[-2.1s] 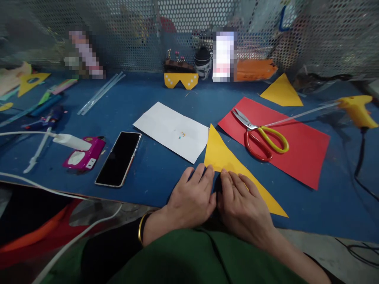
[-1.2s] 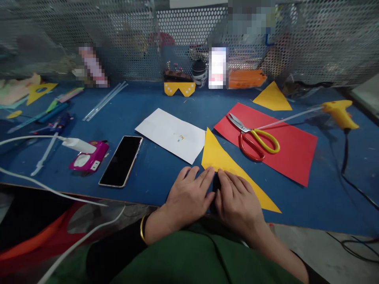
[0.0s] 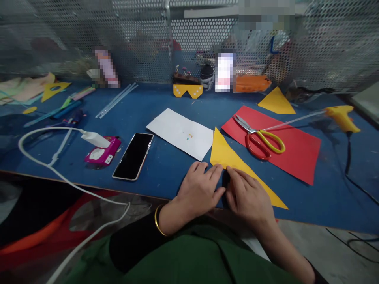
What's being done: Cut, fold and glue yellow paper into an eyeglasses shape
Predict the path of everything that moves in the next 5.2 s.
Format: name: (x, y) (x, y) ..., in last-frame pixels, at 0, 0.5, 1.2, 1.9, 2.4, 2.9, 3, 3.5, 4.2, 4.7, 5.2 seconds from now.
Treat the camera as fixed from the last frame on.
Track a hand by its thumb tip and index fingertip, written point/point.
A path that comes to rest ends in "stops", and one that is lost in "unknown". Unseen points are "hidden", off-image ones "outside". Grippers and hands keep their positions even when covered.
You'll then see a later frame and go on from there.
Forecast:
right hand: (228, 187)/(226, 168) (227, 186)/(226, 169) (228, 186)/(227, 169) (229, 186)/(226, 170) (228, 185)/(226, 169) (228, 187)/(228, 168) (230, 186)/(229, 167) (226, 185)/(226, 164) (230, 186)/(229, 164) (234, 183)/(230, 166) (237, 195)/(235, 176)

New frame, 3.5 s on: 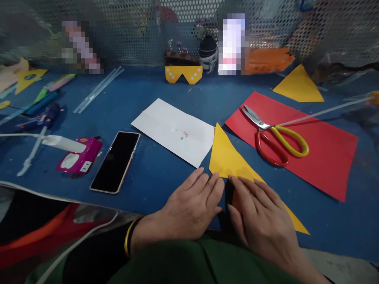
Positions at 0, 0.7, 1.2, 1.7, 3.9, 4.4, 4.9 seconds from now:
large notched yellow paper triangle: (244, 170) (247, 171) (246, 171) (251, 179) (265, 200) stops
yellow hot glue gun: (374, 99) (374, 99) (374, 99) (374, 99) outside outside outside
scissors with red and yellow handles: (274, 135) (274, 135) (274, 135) (274, 135) (280, 136) (275, 131) (271, 151)
left hand: (221, 205)/(224, 179) (225, 206)/(223, 177) (226, 207)/(230, 180) (227, 208)/(230, 181) (267, 171)/(261, 163) (265, 156)/(262, 151) (235, 147)/(238, 148)
right hand: (228, 203)/(229, 177) (233, 204)/(233, 177) (239, 202)/(234, 178) (241, 217)/(241, 193) outside outside outside

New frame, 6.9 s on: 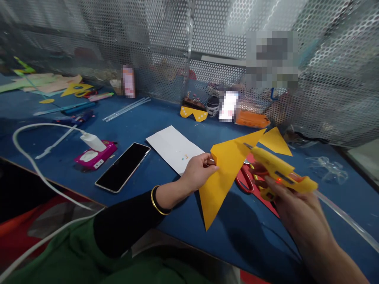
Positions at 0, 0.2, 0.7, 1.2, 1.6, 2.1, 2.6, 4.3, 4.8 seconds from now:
large notched yellow paper triangle: (226, 166) (230, 165) (237, 161) (235, 162) (234, 163) (234, 164) (235, 164) (227, 171) (227, 169)
yellow hot glue gun: (278, 171) (280, 175) (276, 188) (269, 187) (268, 187) (269, 187) (270, 189) hidden hidden
left hand: (219, 169)/(219, 165) (225, 171)/(222, 165) (230, 170)/(228, 164) (233, 172)/(230, 165) (231, 172)/(230, 166) (232, 172)/(232, 165) (231, 172)/(231, 167) (221, 173)/(219, 167) (222, 174)/(219, 168)
right hand: (262, 177)/(259, 164) (272, 183)/(259, 177) (268, 196)/(254, 197) (261, 192)/(253, 201) (263, 192)/(256, 205) (261, 193)/(259, 208) (262, 194)/(260, 210) unknown

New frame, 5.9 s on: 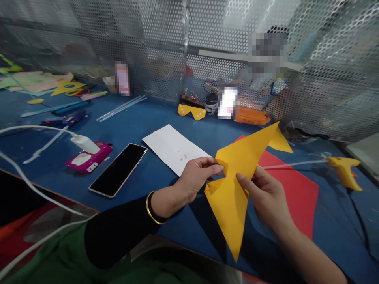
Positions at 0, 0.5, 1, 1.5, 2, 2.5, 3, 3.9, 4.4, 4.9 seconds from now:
large notched yellow paper triangle: (237, 175) (240, 180) (242, 185) (240, 184) (241, 187) stops
left hand: (225, 168)/(224, 167) (231, 173)/(225, 175) (233, 179)/(229, 180) (233, 178)/(227, 179) (229, 177)/(227, 175) (237, 182)/(230, 177) (240, 182)/(230, 177) (237, 179)/(229, 178) (238, 178)/(230, 178) (233, 166)/(220, 176)
right hand: (238, 173)/(235, 164) (235, 174)/(235, 163) (235, 173)/(234, 162) (234, 175)/(233, 164) (225, 184)/(225, 171) (225, 185)/(224, 172) (225, 185)/(225, 174) (224, 186)/(223, 175) (223, 186)/(223, 175) (226, 184)/(226, 173)

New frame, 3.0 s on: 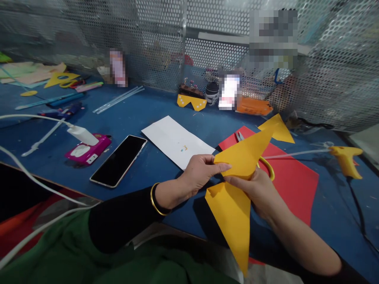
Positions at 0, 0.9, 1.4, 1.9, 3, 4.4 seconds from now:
left hand: (240, 170)/(230, 166) (237, 167)/(229, 167) (238, 166)/(230, 167) (233, 154)/(220, 165) (235, 166)/(229, 166) (236, 158)/(220, 169)

